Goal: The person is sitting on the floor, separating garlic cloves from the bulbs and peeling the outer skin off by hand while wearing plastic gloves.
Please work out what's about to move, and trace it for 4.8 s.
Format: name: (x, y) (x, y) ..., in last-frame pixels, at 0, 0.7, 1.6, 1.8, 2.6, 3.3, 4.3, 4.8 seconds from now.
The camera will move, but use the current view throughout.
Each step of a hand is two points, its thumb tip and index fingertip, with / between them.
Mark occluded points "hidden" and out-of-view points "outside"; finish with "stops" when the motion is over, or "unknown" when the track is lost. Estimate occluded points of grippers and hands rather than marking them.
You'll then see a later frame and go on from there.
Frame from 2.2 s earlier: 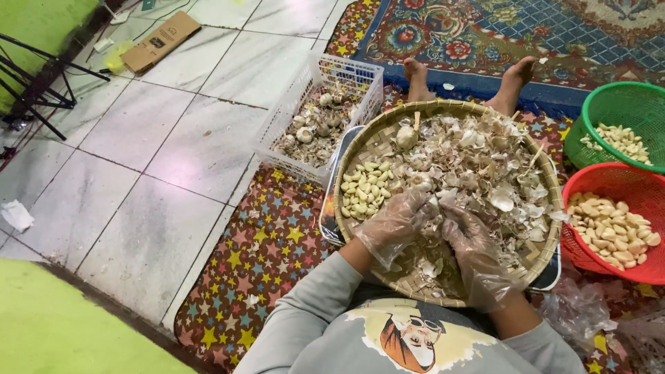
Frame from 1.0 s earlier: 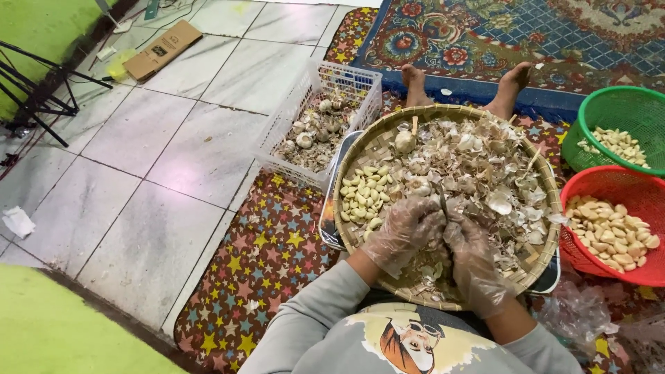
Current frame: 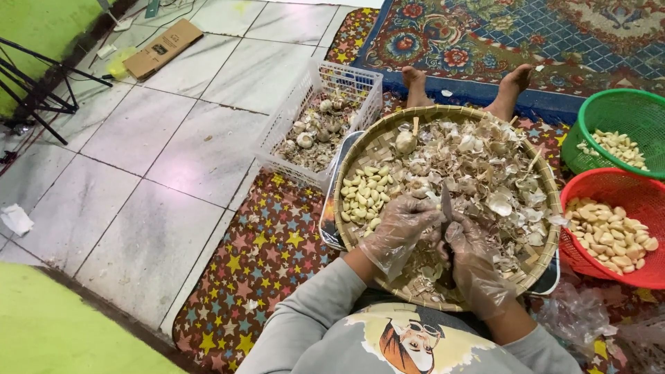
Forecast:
right hand: (454, 232)/(444, 219) (448, 232)/(446, 217) (450, 230)/(440, 223) (444, 233)/(439, 220) (442, 234)/(441, 219) (443, 230)/(437, 218) (448, 229)/(432, 228) (446, 230)/(447, 217)

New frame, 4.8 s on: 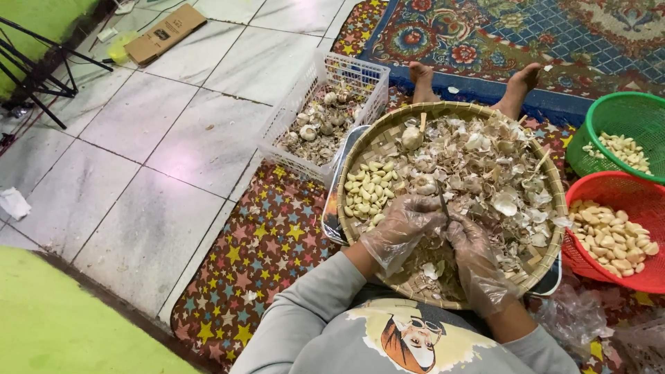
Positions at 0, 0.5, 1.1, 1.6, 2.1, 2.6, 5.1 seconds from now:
dark-handled kitchen knife: (446, 212) (449, 212) (455, 214) (477, 213) (485, 209) (488, 209) (434, 221)
small garlic clove: (439, 210) (440, 208) (440, 203) (378, 183) hidden hidden hidden
left hand: (451, 214)/(442, 204) (445, 215)/(447, 205) (438, 216)/(443, 199) (389, 185)/(389, 180) (407, 218)/(411, 208) (421, 188)/(421, 183) (416, 179)/(425, 168)
right hand: (451, 228)/(453, 215) (455, 229)/(454, 216) (457, 226)/(448, 223) (479, 214)/(481, 217) (484, 209)/(483, 211) (487, 215)/(478, 209) (444, 226)/(442, 214)

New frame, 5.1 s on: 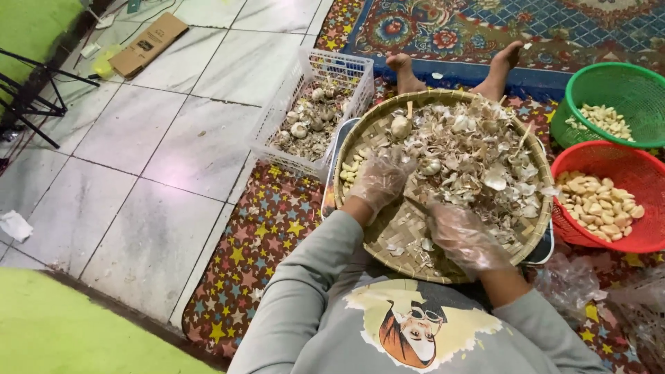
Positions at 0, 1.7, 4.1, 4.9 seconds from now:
dark-handled kitchen knife: (424, 210) (496, 186) (452, 226) (443, 214)
cream-colored garlic bulb with stalk: (400, 126) (400, 126) (398, 128) (373, 143)
left hand: (403, 170)/(412, 159) (414, 181)/(412, 184) (405, 136)/(403, 124) (387, 154)/(384, 126)
right hand: (434, 215)/(432, 203) (515, 196)/(510, 196) (497, 231)/(474, 214) (488, 229)/(467, 198)

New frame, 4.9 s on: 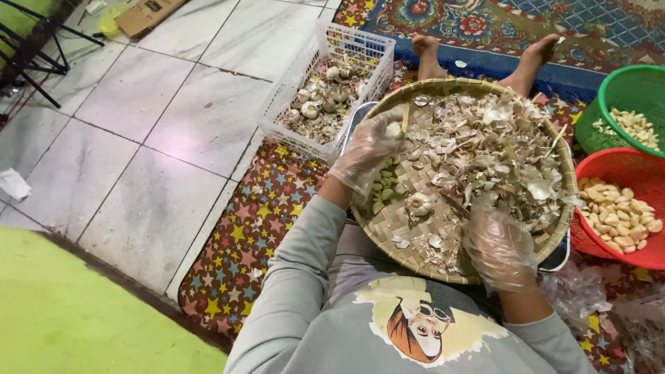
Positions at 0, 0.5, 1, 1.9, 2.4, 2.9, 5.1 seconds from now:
dark-handled kitchen knife: (459, 209) hidden hidden (512, 259) stops
pinkish-white garlic bulb: (419, 205) (417, 204) (438, 192) (432, 197) (436, 193) (463, 127) (430, 116)
cream-colored garlic bulb with stalk: (394, 131) (409, 134) (408, 132) (408, 132) (408, 132) (411, 125) (429, 204)
left hand: (407, 143)/(407, 114) (411, 146)/(416, 133) (442, 198)/(451, 179) (435, 188)/(440, 189) (439, 206)/(434, 207) (412, 133)/(407, 137) (435, 229)/(451, 203)
right hand: (509, 229)/(489, 195) (416, 209)/(413, 197) (427, 200)/(434, 177) (429, 195)/(427, 193) (431, 205)/(425, 201) (473, 140)/(469, 138) (445, 225)/(443, 225)

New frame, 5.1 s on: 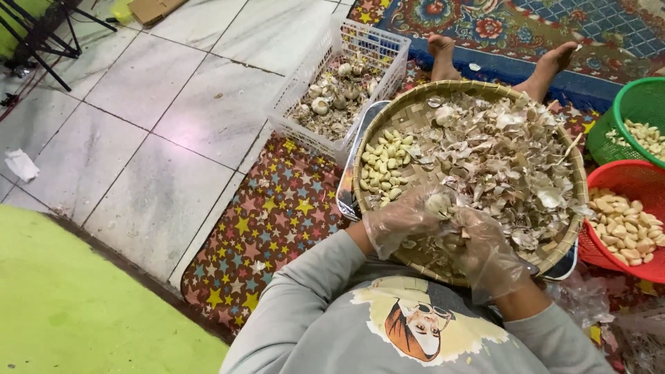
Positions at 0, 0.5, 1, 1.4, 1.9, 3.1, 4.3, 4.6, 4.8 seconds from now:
cream-colored garlic bulb with stalk: (439, 204) (445, 199) (451, 206) (449, 199) (453, 207) (453, 198) (435, 195) (443, 195) (445, 193)
left hand: (445, 229)/(462, 204) (449, 199)/(455, 194) (457, 201)/(462, 183) (456, 210)/(467, 193) (440, 193)/(459, 178) (443, 202)/(454, 188) (427, 181)/(451, 187) (438, 187)/(449, 188) (441, 211)/(453, 181)
right hand: (452, 226)/(450, 227) (491, 219)/(451, 208) (454, 203)/(459, 201) (445, 200)/(439, 212) (440, 216)/(450, 218) (453, 203)/(472, 187) (474, 195)/(485, 174) (438, 206)/(450, 206) (449, 205)/(453, 203)

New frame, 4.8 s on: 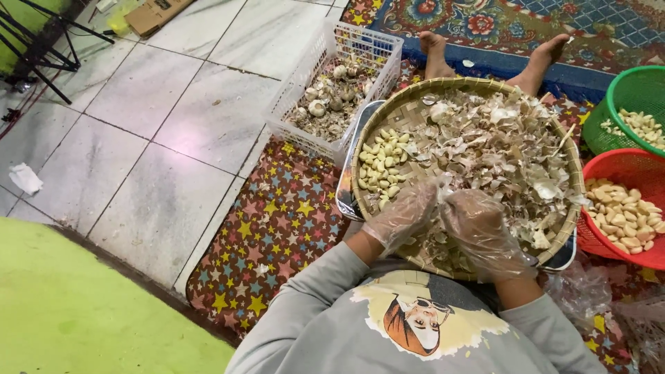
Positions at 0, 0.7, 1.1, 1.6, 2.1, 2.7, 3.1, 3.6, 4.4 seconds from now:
left hand: (438, 207)/(448, 177) (424, 199)/(440, 185) (426, 206)/(443, 177) (428, 204)/(438, 179) (437, 193)/(443, 177) (434, 194)/(442, 179) (440, 208)/(444, 181) (443, 196)/(444, 173) (447, 187)/(447, 174)
right hand: (446, 200)/(450, 198) (445, 200)/(448, 199) (442, 198)/(445, 192) (443, 194)/(446, 195) (453, 194)/(452, 196) (439, 197)/(443, 199) (465, 197)/(453, 204) (472, 225)/(463, 204) (439, 212)/(447, 200)

